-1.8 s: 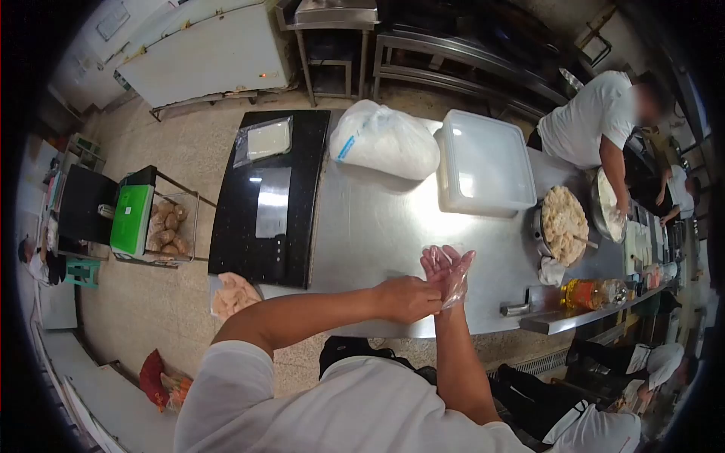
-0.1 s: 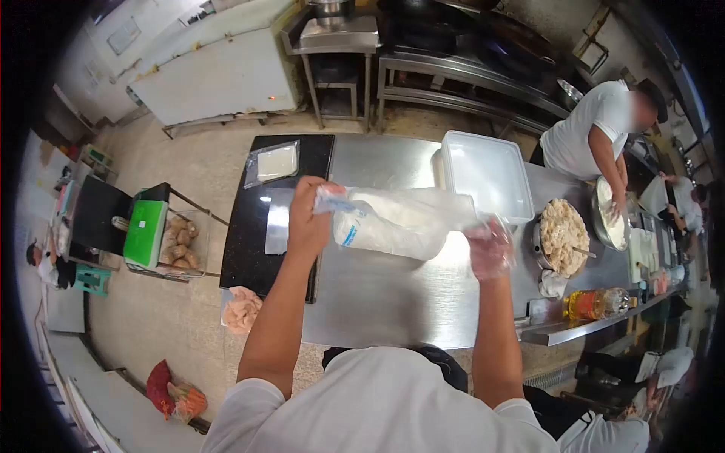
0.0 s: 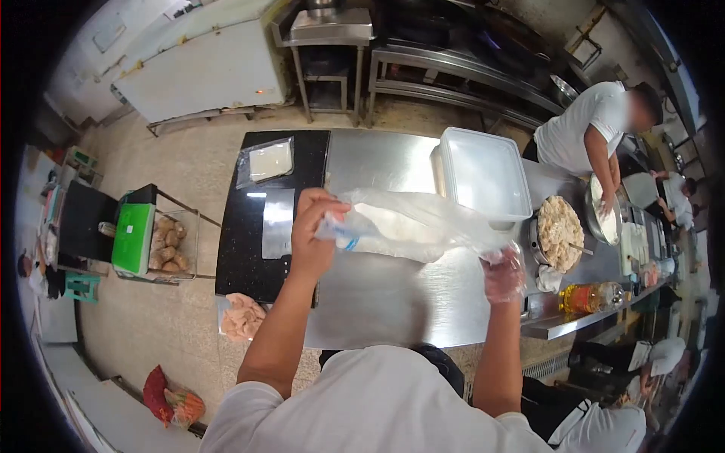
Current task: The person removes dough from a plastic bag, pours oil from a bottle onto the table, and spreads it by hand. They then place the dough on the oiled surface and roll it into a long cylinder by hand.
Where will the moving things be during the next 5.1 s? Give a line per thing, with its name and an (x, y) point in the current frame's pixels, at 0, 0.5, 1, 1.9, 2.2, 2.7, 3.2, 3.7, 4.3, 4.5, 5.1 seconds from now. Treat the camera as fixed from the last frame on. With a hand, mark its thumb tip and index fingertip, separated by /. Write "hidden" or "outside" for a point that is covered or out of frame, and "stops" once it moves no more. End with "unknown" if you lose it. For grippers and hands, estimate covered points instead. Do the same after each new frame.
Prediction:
large plastic bag of dough: (399, 225) (385, 226) (377, 222) (395, 235) (397, 234) (396, 233) (400, 227) (400, 222) (370, 219) (379, 221) (368, 277)
left hand: (338, 215)/(345, 203) (347, 255)/(340, 204) (333, 256)/(349, 221) (371, 244)/(372, 217) (368, 242)/(366, 216) (369, 250)/(365, 218) (388, 245)/(396, 213) (369, 213)/(368, 208) (408, 222)/(419, 194) (404, 244)/(413, 228) (341, 281)/(338, 274)
right hand: (517, 245)/(507, 242) (406, 257)/(415, 241) (416, 256)/(428, 232) (413, 249)/(416, 249) (414, 255)/(417, 258) (408, 247)/(413, 229) (414, 254)/(413, 243) (465, 275)/(465, 270) (419, 215)/(420, 205) (417, 241)/(420, 231) (375, 223)/(372, 237)

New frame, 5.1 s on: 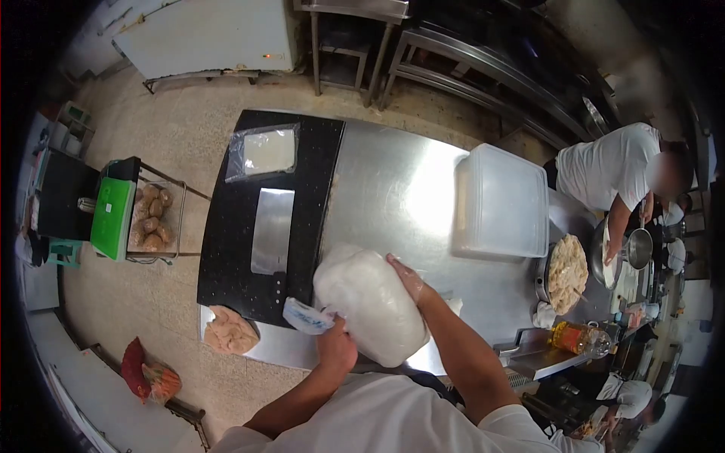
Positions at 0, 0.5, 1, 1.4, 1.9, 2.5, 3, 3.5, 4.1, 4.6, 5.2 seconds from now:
large plastic bag of dough: (369, 304) (404, 173) (417, 193) stops
bottle of yellow oil: (582, 340) (582, 340) (582, 340) (582, 340) (582, 340) (582, 340) (582, 339) (579, 344) (596, 392) (336, 338) (341, 272)
left hand: (341, 310)/(337, 298) (356, 180)/(380, 177) (364, 214)/(365, 211) (366, 343)/(362, 339) (548, 375)/(548, 368) (609, 330)/(607, 329) (602, 322)/(600, 321) (588, 335)/(585, 330) (606, 391)/(597, 383) (412, 346)/(378, 327) (411, 310)/(393, 290)
right hand: (389, 251)/(379, 258) (372, 173)/(394, 156) (476, 277)/(465, 266) (461, 353)/(467, 343) (480, 415)/(491, 395) (500, 441)/(505, 437) (529, 428)/(530, 424) (537, 419)/(540, 414) (512, 413)/(516, 405) (454, 392)/(466, 373) (467, 375)/(471, 363)

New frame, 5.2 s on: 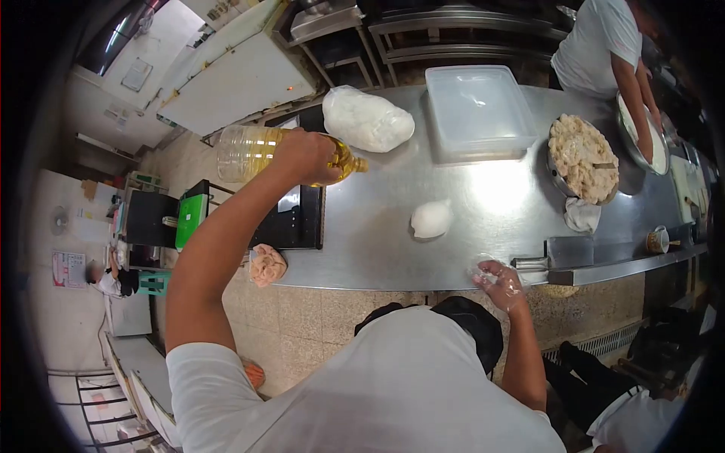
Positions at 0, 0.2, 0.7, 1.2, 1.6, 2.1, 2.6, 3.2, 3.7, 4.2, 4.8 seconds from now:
small lump of dough: (432, 219) (432, 219) (432, 219) (432, 219) (432, 219) (432, 219) (432, 219) (419, 217) (424, 243) (431, 244) (431, 244)
bottle of yellow oil: (283, 155) (276, 145) (245, 156) (278, 137) (312, 126) (256, 143) (318, 111) (310, 114) (304, 122) (311, 122) (318, 127)
left hand: (336, 172)/(318, 160) (328, 164)/(313, 153) (295, 172)/(280, 163) (334, 164)/(318, 154) (369, 161)/(355, 149) (305, 165)/(292, 154) (355, 152)/(352, 140) (353, 149)/(346, 137) (359, 152)/(345, 140) (365, 152)/(350, 138) (379, 163)/(360, 147)
right hand: (471, 276)/(478, 265) (485, 272)/(491, 264) (480, 268)/(486, 259) (478, 269)/(485, 263) (486, 275)/(493, 270) (469, 271)/(478, 267) (410, 274)/(427, 257) (422, 217)/(420, 202) (424, 249)/(421, 229) (440, 184)/(431, 175) (422, 163)/(416, 163)

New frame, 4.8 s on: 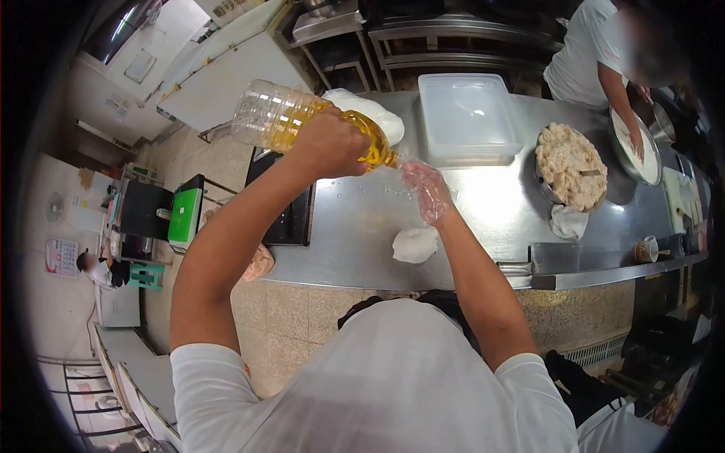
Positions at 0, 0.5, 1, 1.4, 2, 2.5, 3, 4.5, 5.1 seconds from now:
bottle of yellow oil: (309, 126) (306, 128) (306, 134) (303, 127) (319, 112) (292, 145) (285, 138) (535, 194) (549, 207)
left hand: (364, 162)/(347, 146) (358, 162)/(349, 149) (353, 165)/(345, 154) (354, 163)/(347, 152) (370, 152)/(365, 140) (345, 166)/(329, 154) (332, 169)/(320, 158) (535, 190)/(524, 187) (514, 277)/(524, 263)
right hand: (407, 164)/(402, 164) (407, 167)/(402, 159) (413, 159)/(407, 162) (432, 201)/(435, 208) (408, 258)/(412, 233) (409, 252)/(409, 228) (409, 251)/(410, 229) (456, 289)/(465, 263) (472, 305)/(476, 295)

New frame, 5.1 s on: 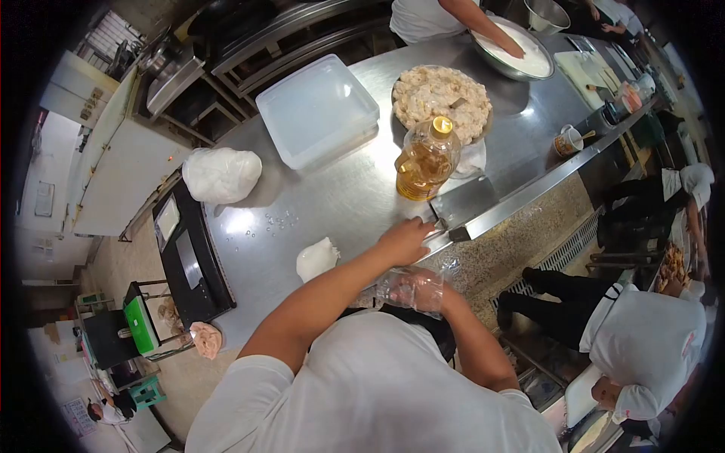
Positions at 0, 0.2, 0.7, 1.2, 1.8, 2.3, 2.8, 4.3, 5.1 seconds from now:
steel-handled cleaver: (459, 205) (460, 205) (464, 213) (498, 79) (476, 62) (461, 73) (459, 69) (480, 187) (466, 206)
left hand: (425, 244)/(428, 227) (425, 242)/(435, 222) (425, 254)/(430, 223) (489, 186)/(465, 137) (494, 169)/(460, 127) (487, 168)/(454, 129) (491, 169)/(455, 129) (447, 219)/(458, 198) (214, 241)/(213, 235)
right hand: (392, 294)/(395, 281) (414, 300)/(419, 291) (424, 304)/(428, 296) (427, 300)/(433, 290) (438, 296)/(444, 286) (442, 294)/(447, 286) (443, 295)/(447, 285) (443, 313)/(444, 304) (374, 275)/(372, 269)

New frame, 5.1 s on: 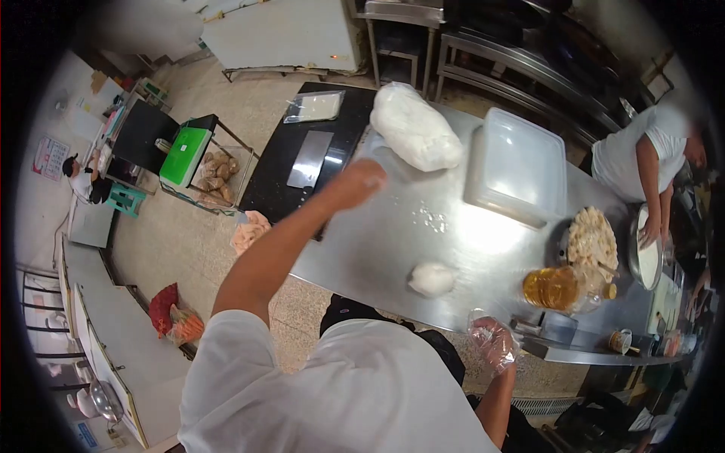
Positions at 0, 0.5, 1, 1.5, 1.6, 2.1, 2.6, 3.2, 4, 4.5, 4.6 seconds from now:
steel-handled cleaver: (553, 328) (553, 328) (553, 328) (553, 328) (553, 328) (553, 328) (553, 328) (555, 335) (528, 326) (566, 329) (579, 330)
small clear plastic bag: (315, 106) (311, 107) (323, 110) (320, 108) (327, 112) (412, 182) (469, 297) (576, 341) (573, 319) (595, 328) (595, 328)
left hand: (377, 180)/(381, 174) (286, 111)/(289, 112) (310, 106)/(310, 103) (302, 102)/(301, 100) (301, 102)/(300, 100) (308, 100)/(308, 95) (493, 258)/(498, 253) (532, 320)/(540, 309) (469, 335)/(474, 321) (520, 333)/(523, 319) (537, 310)/(537, 294)
right hand: (473, 329)/(474, 324) (361, 170)/(377, 158) (340, 117)/(348, 112) (342, 113)/(349, 113) (347, 115)/(354, 116) (431, 216)/(435, 218) (470, 332)/(478, 331) (583, 368)/(588, 361) (593, 326)/(593, 323) (593, 350)/(599, 347) (558, 377)/(559, 368)

